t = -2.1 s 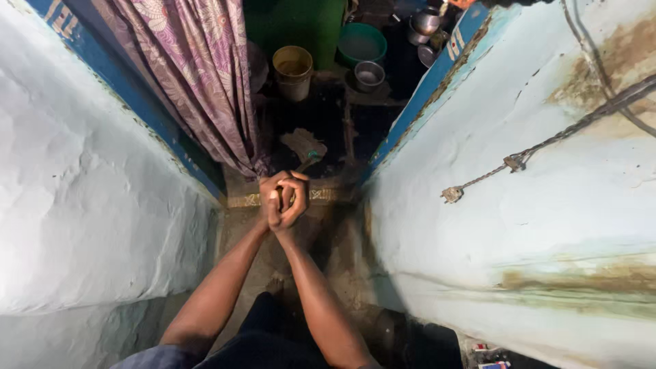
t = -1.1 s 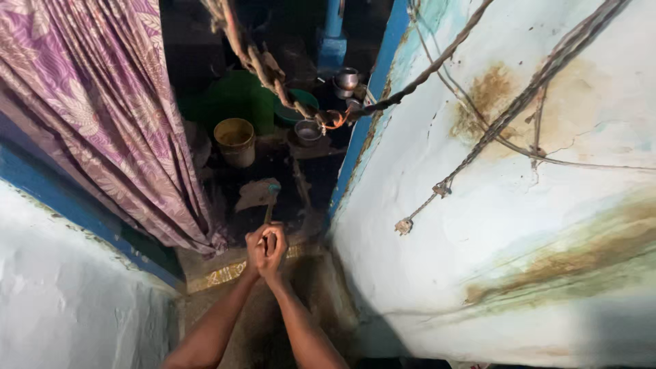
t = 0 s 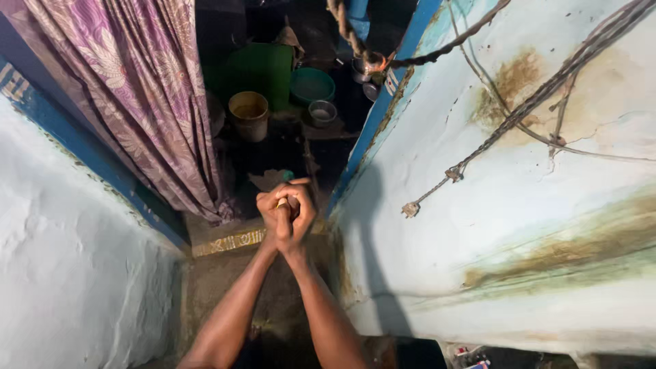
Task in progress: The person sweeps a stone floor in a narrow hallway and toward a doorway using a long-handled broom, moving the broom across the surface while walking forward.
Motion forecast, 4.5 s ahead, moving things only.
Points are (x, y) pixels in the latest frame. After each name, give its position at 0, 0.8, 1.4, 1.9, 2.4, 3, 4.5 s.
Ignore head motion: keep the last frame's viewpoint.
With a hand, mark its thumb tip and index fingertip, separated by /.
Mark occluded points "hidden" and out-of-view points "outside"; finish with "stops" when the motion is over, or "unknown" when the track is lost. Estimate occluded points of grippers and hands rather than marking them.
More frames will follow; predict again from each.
long-handled mop with cloth head: (284, 187) (288, 179) (293, 150) (303, 174) (293, 189) (293, 194) (301, 156)
left hand: (293, 197)/(290, 204) (280, 202)/(274, 208) (290, 167)/(282, 169) (309, 199)/(299, 200) (304, 202)/(291, 207) (281, 209)/(279, 218) (298, 173)/(296, 179)
right hand: (284, 200)/(282, 198) (267, 199)/(274, 196) (281, 159)/(284, 163) (301, 193)/(305, 194) (291, 199)/(294, 197) (269, 207)/(270, 205) (287, 164)/(284, 168)

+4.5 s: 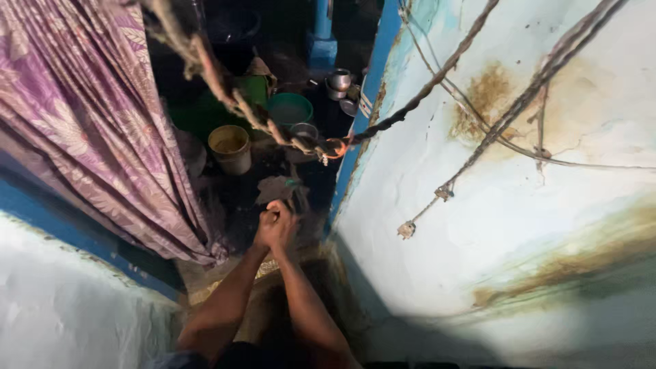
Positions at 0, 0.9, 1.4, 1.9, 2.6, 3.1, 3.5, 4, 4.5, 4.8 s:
long-handled mop with cloth head: (286, 197) (277, 211) (271, 210) (267, 215) (277, 196) (278, 182) (283, 191) (285, 208) (266, 229) (251, 233)
left hand: (285, 215)/(284, 220) (307, 205)/(304, 193) (288, 223)/(287, 226) (269, 244)/(270, 239) (291, 232)/(288, 225) (293, 212)/(289, 201) (305, 221)/(300, 216) (327, 228)/(328, 223) (320, 225)/(320, 218) (298, 226)/(296, 219)
right hand: (273, 208)/(270, 212) (293, 196)/(287, 194) (264, 219)/(263, 218) (241, 242)/(239, 235) (275, 221)/(272, 220) (277, 203)/(273, 198) (293, 206)/(288, 207) (323, 216)/(317, 213) (312, 217)/(305, 212) (288, 216)/(281, 212)

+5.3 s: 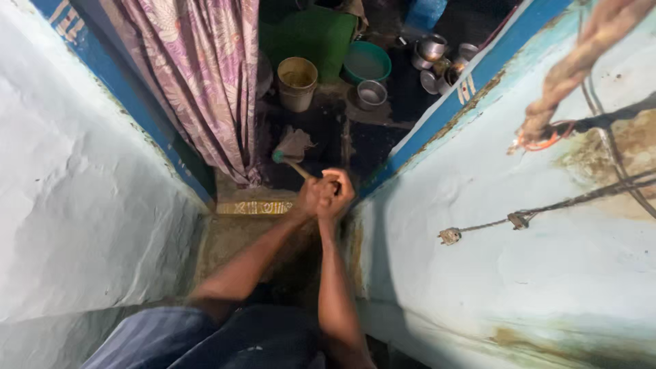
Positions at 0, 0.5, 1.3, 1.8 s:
long-handled mop with cloth head: (297, 168) (291, 165) (272, 162) (237, 153)
left hand: (335, 194)/(335, 185) (320, 210)/(322, 202) (308, 190)/(307, 182) (234, 97)/(232, 94)
right hand: (331, 178)/(328, 171) (317, 198)/(317, 193) (299, 177)/(295, 169) (255, 58)/(265, 41)

